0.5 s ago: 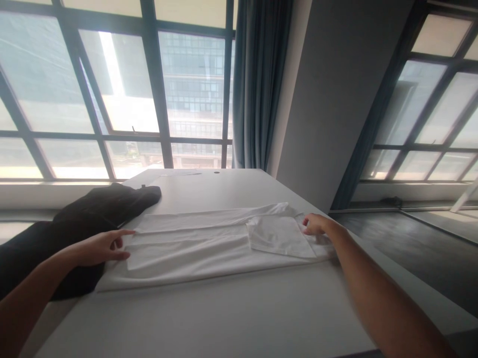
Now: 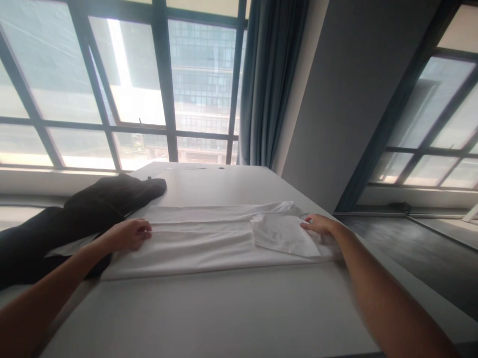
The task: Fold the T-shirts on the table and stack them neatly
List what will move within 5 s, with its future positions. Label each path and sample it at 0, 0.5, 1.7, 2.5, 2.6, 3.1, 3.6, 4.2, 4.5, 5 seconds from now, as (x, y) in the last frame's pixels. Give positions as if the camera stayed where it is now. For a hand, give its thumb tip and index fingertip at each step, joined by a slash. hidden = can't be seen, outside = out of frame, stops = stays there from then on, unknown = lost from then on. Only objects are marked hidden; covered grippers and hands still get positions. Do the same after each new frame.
white T-shirt: (220, 239) (222, 240) (204, 234) (201, 225) (203, 226) (224, 220) (236, 229) stops
left hand: (151, 234)/(146, 236) (170, 234)/(170, 222) (161, 248)/(167, 223) (164, 230)/(166, 228) (165, 229)/(166, 231) (185, 272)/(192, 252) (213, 253)/(205, 259) (212, 277)/(212, 266) (200, 283)/(210, 254) (196, 282)/(205, 270)
right hand: (301, 227)/(305, 226) (269, 224)/(275, 215) (249, 208)/(254, 201) (221, 203)/(227, 199) (223, 205)/(228, 200) (242, 209)/(242, 207) (239, 232)/(235, 224) (230, 233)/(223, 234) (233, 235)/(230, 223) (242, 238)/(241, 225)

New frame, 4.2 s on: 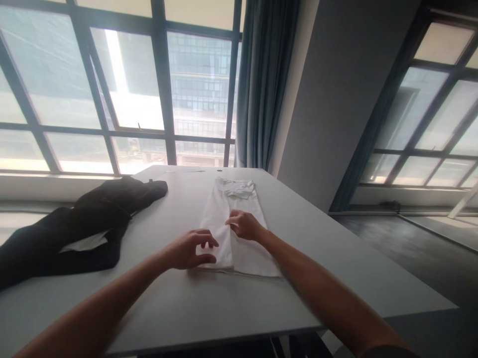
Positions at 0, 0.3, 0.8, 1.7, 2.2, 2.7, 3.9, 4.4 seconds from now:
white T-shirt: (234, 221) (234, 221) (236, 223) (234, 242) (230, 247) (227, 242) (228, 234) (224, 227)
left hand: (217, 260)/(216, 252) (206, 268)/(213, 244) (202, 266)/(209, 258) (211, 266)/(214, 240) (210, 209)/(209, 210) (209, 192)/(210, 188) (213, 203)/(208, 198) (221, 209)/(218, 202)
right hand: (230, 227)/(224, 228) (233, 229)/(230, 219) (241, 231)/(240, 221) (245, 231)/(248, 219) (242, 207)/(247, 204) (238, 198)/(239, 197) (231, 202)/(237, 198) (223, 205)/(229, 199)

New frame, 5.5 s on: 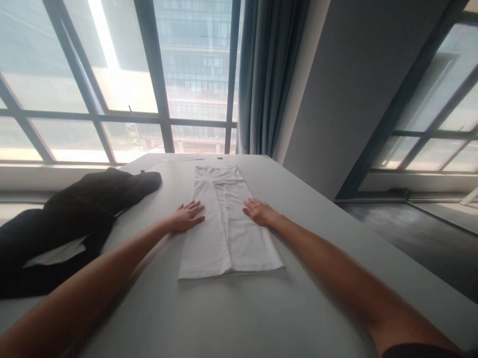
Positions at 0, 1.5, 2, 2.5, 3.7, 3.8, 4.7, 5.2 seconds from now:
white T-shirt: (223, 214) (224, 215) (225, 215) (225, 216) (220, 226) (220, 232) (221, 238) (223, 238)
left hand: (205, 219)/(204, 208) (194, 231)/(191, 219) (193, 246)/(190, 244) (194, 253)/(190, 249) (203, 265)/(204, 240) (204, 263)/(201, 248) (179, 246)/(190, 230) (185, 254)/(197, 249)
right hand: (244, 211)/(244, 203) (259, 218)/(261, 212) (261, 228)/(259, 223) (265, 234)/(263, 228) (245, 249)/(243, 228) (245, 249)/(244, 233) (263, 229)/(254, 217) (261, 243)/(260, 239)

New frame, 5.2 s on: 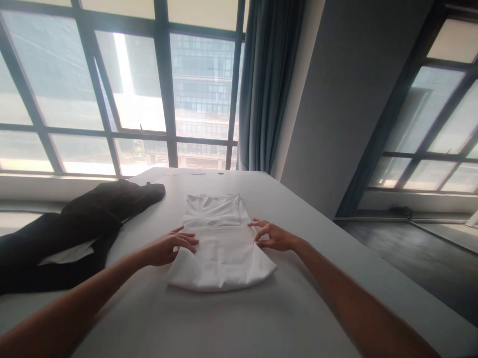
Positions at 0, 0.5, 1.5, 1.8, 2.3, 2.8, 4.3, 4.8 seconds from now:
white T-shirt: (220, 242) (212, 234) (214, 232) (215, 232) (215, 235) (215, 235) (212, 228) (280, 216)
left hand: (186, 254)/(196, 251) (182, 222)/(185, 223) (186, 234)/(185, 219) (189, 242)/(186, 234) (183, 256)/(182, 245) (183, 244)/(181, 237) (209, 238)/(205, 226) (187, 236)/(184, 228)
right hand: (255, 247)/(254, 244) (254, 217)/(251, 220) (245, 232)/(244, 223) (244, 234)/(243, 226) (247, 244)/(246, 236) (253, 246)/(249, 235) (208, 237)/(209, 224) (272, 215)/(279, 213)

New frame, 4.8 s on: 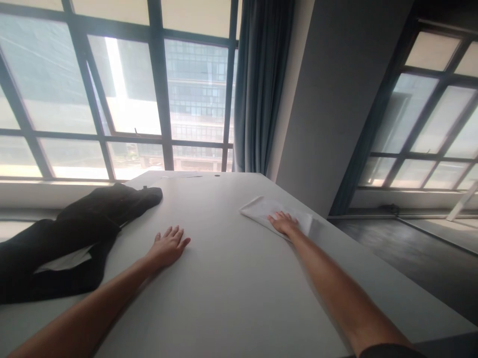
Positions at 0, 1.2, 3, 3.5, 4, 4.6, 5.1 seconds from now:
white T-shirt: (276, 216) (309, 217) stops
black T-shirt with pink lettering: (84, 218) (79, 220) (211, 226) (206, 232) (204, 229) (208, 230) (202, 262)
left hand: (187, 238)/(183, 230) (129, 219)/(118, 209) (172, 231)/(179, 218) (168, 222)/(150, 203) (157, 254)/(166, 236) (141, 229)/(141, 237) (147, 228)/(154, 232)
right hand: (269, 215)/(275, 213) (267, 219)/(270, 216) (265, 215)/(262, 215) (258, 230)/(258, 219) (283, 211)/(279, 204) (299, 205)/(291, 198) (290, 212)/(285, 213)

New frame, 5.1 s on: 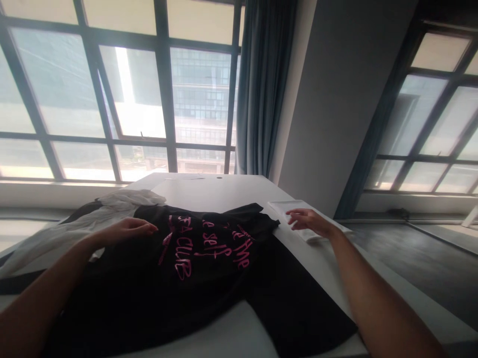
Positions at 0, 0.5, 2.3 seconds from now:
black T-shirt with pink lettering: (202, 261) (204, 264) (202, 239)
left hand: (150, 226)/(156, 231) (156, 246)/(150, 244) (178, 216)/(172, 208)
right hand: (289, 214)/(284, 215) (277, 239)/(275, 238) (235, 212)/(242, 204)

